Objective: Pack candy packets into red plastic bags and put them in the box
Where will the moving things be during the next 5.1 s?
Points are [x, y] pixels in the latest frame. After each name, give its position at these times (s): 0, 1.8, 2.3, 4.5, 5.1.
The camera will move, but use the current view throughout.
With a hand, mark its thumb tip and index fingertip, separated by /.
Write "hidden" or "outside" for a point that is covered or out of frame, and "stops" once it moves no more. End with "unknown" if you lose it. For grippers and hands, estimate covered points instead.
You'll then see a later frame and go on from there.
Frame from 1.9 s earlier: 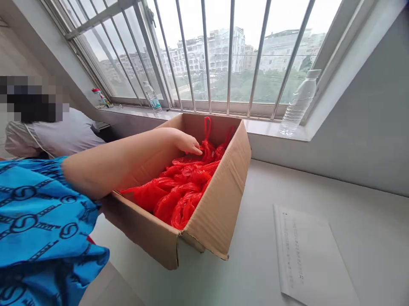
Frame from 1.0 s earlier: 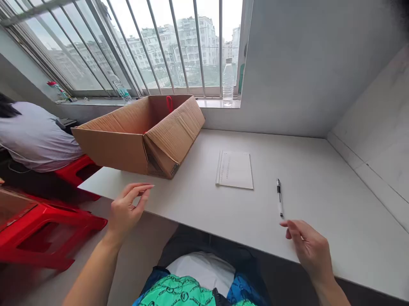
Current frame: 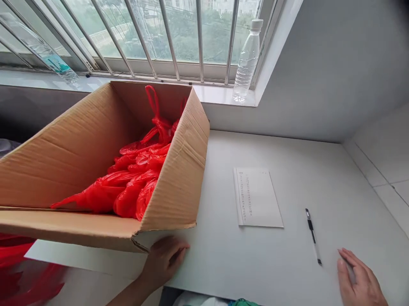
left hand: [183, 250]/[188, 251] outside unknown
right hand: [342, 266]/[339, 252] outside unknown

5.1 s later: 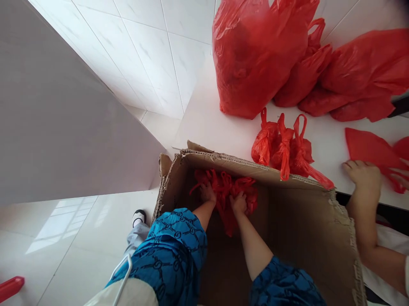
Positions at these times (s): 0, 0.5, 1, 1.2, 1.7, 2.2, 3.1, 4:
bunch of tied red plastic bags: [226, 196] [223, 199] [236, 259] outside outside outside outside outside
right hand: [230, 194]/[242, 190] [232, 199]/[237, 196] [245, 287]/[268, 247] outside unknown

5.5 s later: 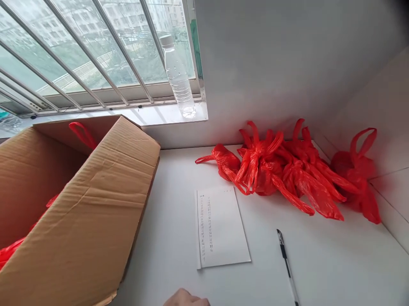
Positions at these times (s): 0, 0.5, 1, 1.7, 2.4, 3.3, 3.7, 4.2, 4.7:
single red plastic bag: [225, 162] [225, 162] [225, 162] [227, 157] [208, 232] [214, 233] [214, 242] [216, 247] [216, 259]

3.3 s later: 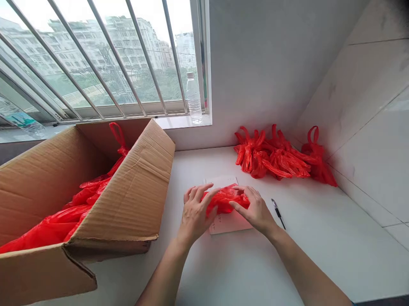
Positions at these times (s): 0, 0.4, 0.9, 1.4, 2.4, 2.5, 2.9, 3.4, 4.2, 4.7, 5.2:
single red plastic bag: [224, 199] [225, 202] [226, 202] [229, 202] [225, 201] [225, 203] [228, 196] [228, 194] [228, 195] [231, 192] [231, 192]
red candy packet with gold lettering: hidden hidden hidden hidden hidden hidden hidden hidden [220, 196] [225, 203] [220, 211]
left hand: [212, 203]/[217, 192] [212, 201]/[218, 195] [222, 209]/[226, 200] [190, 202]/[195, 193] [230, 215]/[228, 208] [224, 211]/[220, 206] [202, 211]/[205, 190] [208, 211]/[208, 190] [213, 205]/[210, 189] [216, 208]/[216, 208] [209, 206]/[212, 213]
right hand: [232, 202]/[233, 193] [233, 201]/[233, 194] [236, 201]/[240, 202] [272, 183]/[277, 173] [236, 226]/[229, 206] [234, 227]/[231, 207] [235, 206]/[236, 195] [238, 200]/[234, 187] [235, 196]/[231, 196] [229, 198]/[228, 202] [226, 207]/[222, 215]

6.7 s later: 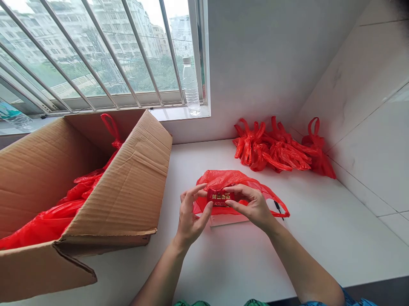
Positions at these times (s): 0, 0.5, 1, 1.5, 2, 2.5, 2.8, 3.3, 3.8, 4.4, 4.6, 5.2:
single red plastic bag: [231, 183] [231, 183] [231, 183] [231, 183] [226, 190] [225, 187] [226, 188] [229, 188] [225, 184] [227, 186] stops
red candy packet with gold lettering: [220, 197] [221, 198] [219, 201] [218, 206] [234, 203] hidden hidden hidden hidden hidden hidden hidden
small dark red and black candy packet: hidden hidden hidden hidden hidden hidden [218, 189] [217, 196] [233, 183] [231, 187] [224, 192] [217, 207]
left hand: [210, 202]/[208, 190] [216, 206]/[217, 196] [213, 203]/[215, 202] [211, 203]/[216, 204] [216, 203]/[215, 193] [211, 198]/[197, 176] [209, 195]/[191, 175] [214, 200]/[212, 198] [208, 200]/[205, 183] [201, 199]/[202, 182] [206, 198]/[207, 188] [209, 200]/[209, 204]
right hand: [227, 203]/[224, 191] [229, 205]/[224, 193] [227, 201]/[221, 202] [227, 203]/[221, 202] [241, 195]/[239, 199] [229, 192]/[223, 182] [226, 188]/[223, 185] [223, 196]/[214, 194] [237, 188]/[238, 185] [230, 189]/[228, 186] [228, 190]/[224, 189] [221, 208]/[225, 211]

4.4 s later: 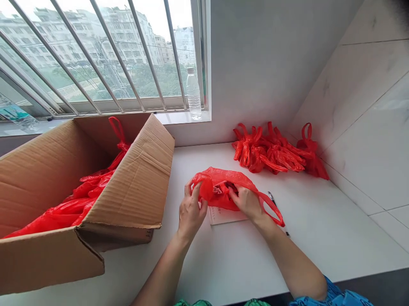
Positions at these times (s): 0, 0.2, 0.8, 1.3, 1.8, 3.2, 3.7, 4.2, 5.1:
small dark red and black candy packet: [231, 187] [224, 191] [218, 204] [219, 210] [237, 191] hidden hidden hidden hidden
left hand: [202, 198]/[203, 181] [207, 196]/[208, 187] [210, 198]/[210, 202] [204, 196]/[208, 205] [215, 200]/[213, 188] [219, 201]/[222, 191] [215, 197]/[213, 206] [210, 196]/[211, 208] [209, 195]/[211, 210]
right hand: [230, 188]/[228, 186] [228, 189]/[224, 188] [222, 204]/[226, 208] [218, 211]/[217, 214] [235, 194]/[233, 184] [240, 186]/[234, 185] [227, 206]/[221, 195] [232, 191]/[230, 192] [231, 192]/[230, 187]

